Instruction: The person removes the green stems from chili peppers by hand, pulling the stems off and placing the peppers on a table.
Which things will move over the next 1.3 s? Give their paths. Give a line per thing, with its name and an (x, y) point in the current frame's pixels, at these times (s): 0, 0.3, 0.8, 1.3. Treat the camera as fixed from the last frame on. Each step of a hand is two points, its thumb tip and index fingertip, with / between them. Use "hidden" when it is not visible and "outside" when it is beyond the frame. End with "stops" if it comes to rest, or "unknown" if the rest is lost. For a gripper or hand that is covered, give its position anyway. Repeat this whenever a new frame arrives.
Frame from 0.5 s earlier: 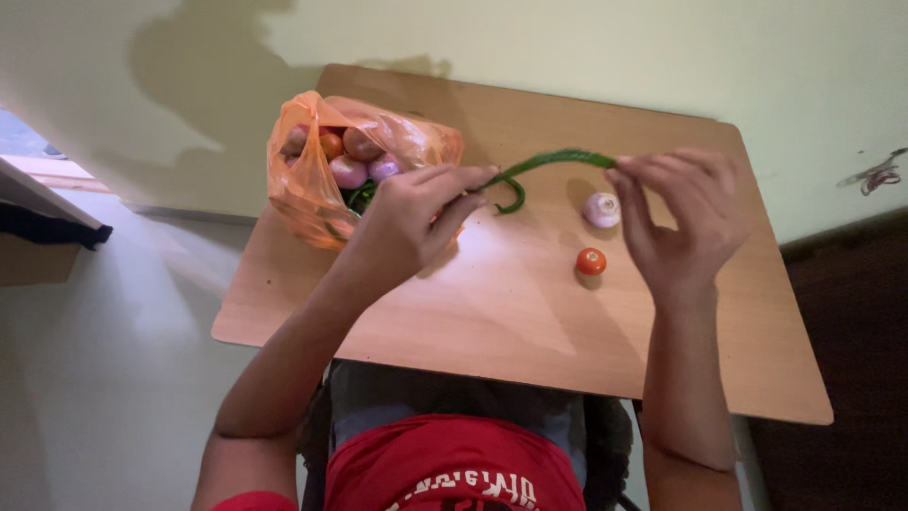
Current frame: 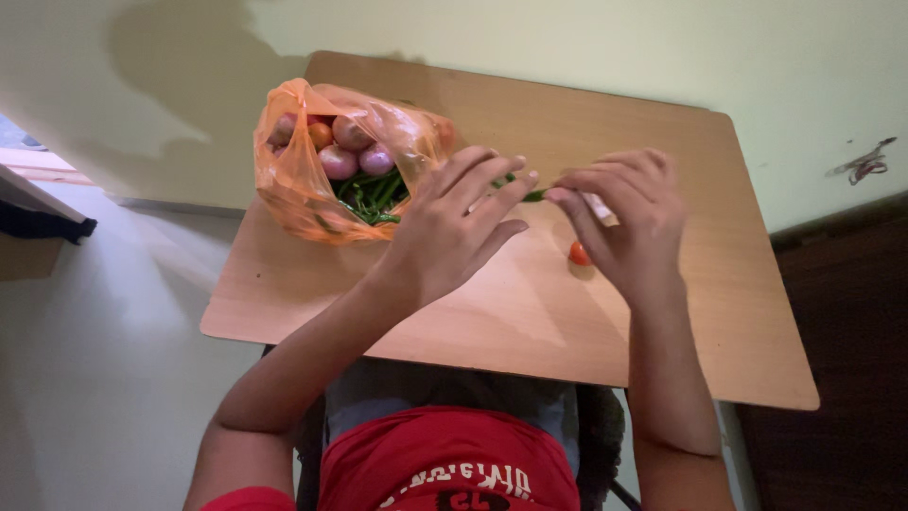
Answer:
long green chili pepper: (522, 192) (517, 209) (539, 205) (572, 170)
left hand: (522, 228)/(529, 177) (524, 224)/(524, 190) (512, 227)/(515, 198) (469, 198)/(473, 184)
right hand: (548, 187)/(567, 184) (526, 202)/(552, 197) (593, 176)/(596, 183) (647, 138)/(641, 147)

